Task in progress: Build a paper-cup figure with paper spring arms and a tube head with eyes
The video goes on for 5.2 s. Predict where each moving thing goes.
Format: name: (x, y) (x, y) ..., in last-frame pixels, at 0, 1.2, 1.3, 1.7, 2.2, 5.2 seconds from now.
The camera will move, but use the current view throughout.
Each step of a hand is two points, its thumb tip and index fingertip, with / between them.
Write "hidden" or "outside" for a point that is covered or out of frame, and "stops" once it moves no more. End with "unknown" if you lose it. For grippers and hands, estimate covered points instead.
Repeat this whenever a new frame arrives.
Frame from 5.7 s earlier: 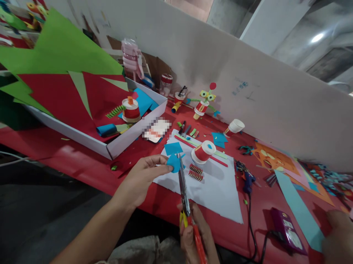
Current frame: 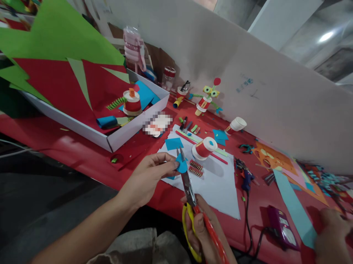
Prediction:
scissors with red and yellow handles: (192, 200) (206, 178) (206, 177) (200, 182) hidden hidden
small blue paper cutout: (181, 165) (186, 177) (186, 180) (185, 190) (182, 164) (183, 167)
left hand: (184, 162)/(178, 167) (185, 180)/(178, 184) (185, 184)/(182, 182) (185, 190)/(183, 190) (185, 164)/(179, 166) (186, 169)/(183, 168)
right hand: (196, 210)/(181, 205) (187, 182)/(195, 171) (188, 184)/(195, 171) (183, 195)/(187, 175) unknown

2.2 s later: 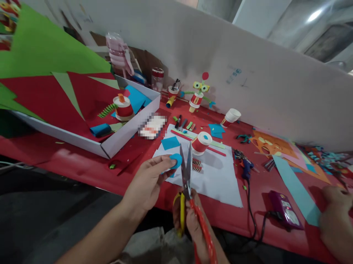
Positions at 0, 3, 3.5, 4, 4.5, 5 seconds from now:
scissors with red and yellow handles: hidden hidden (198, 202) (224, 200) (224, 173) (225, 179)
small blue paper cutout: (175, 161) (177, 163) (177, 163) (161, 155) (168, 171) (153, 145)
blue paper offcuts: (170, 175) (170, 175) (170, 175) (170, 175) (170, 175) (140, 183)
left hand: (179, 160)/(173, 163) (179, 165)/(177, 164) (179, 165)/(175, 166) (168, 158)/(163, 161) (165, 175)/(166, 175) (154, 149)/(149, 148)

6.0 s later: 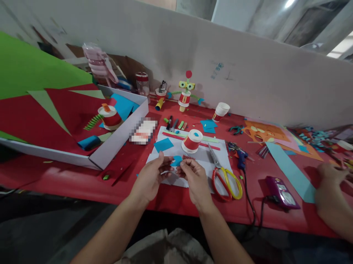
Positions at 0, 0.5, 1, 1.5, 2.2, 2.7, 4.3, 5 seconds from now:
scissors with red and yellow handles: (221, 173) (221, 173) (221, 173) (221, 173) (253, 182) (193, 199) hidden (201, 199)
small blue paper cutout: (176, 161) (175, 164) (178, 165) (175, 167) (174, 160) (186, 165) (180, 167) (179, 166)
left hand: (172, 156)/(173, 160) (177, 165)/(174, 168) (175, 161)/(174, 164) (178, 168)/(173, 171) (176, 161)/(171, 162) (191, 166)/(185, 167) (184, 166)/(176, 171) (183, 166)/(175, 172)
right hand: (180, 162)/(179, 164) (181, 166)/(178, 168) (181, 167)/(180, 169) (200, 171)/(197, 169) (232, 197)/(241, 175) (184, 223)/(183, 198) unknown

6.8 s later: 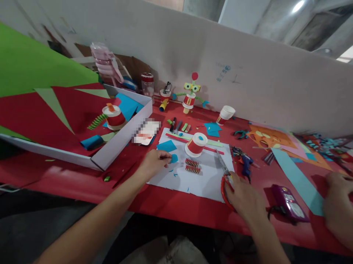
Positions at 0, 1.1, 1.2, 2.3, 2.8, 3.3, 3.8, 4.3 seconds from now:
scissors with red and yellow handles: (228, 176) (229, 180) (229, 180) (229, 177) (220, 190) (203, 212) (203, 212) (222, 209)
small blue paper cutout: (173, 158) (163, 155) (163, 155) (169, 158) (185, 165) (194, 171) (194, 172) (181, 166)
left hand: (170, 160)/(173, 159) (162, 155)/(162, 152) (162, 155)/(162, 152) (173, 162)/(166, 160) (187, 165)/(182, 165) (199, 172)/(192, 174) (199, 171)/(194, 172) (184, 165)/(178, 167)
right hand: (227, 181)/(228, 176) (160, 192)/(164, 174) (150, 202)/(150, 182) (231, 185)/(232, 176) unknown

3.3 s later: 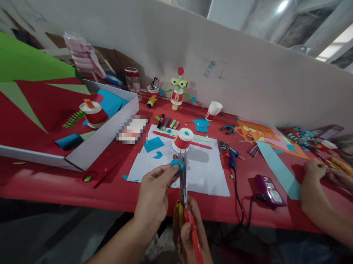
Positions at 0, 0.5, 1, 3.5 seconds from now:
scissors with red and yellow handles: (185, 204) (185, 204) (205, 200) hidden
small blue paper cutout: (176, 164) (176, 165) (164, 160) (170, 167)
left hand: (181, 165)/(175, 168) (181, 165)/(177, 166) (166, 159)/(161, 162) (173, 170)/(170, 172)
right hand: (180, 222)/(177, 197) (184, 220)/(180, 195) (198, 213)/(199, 194) unknown

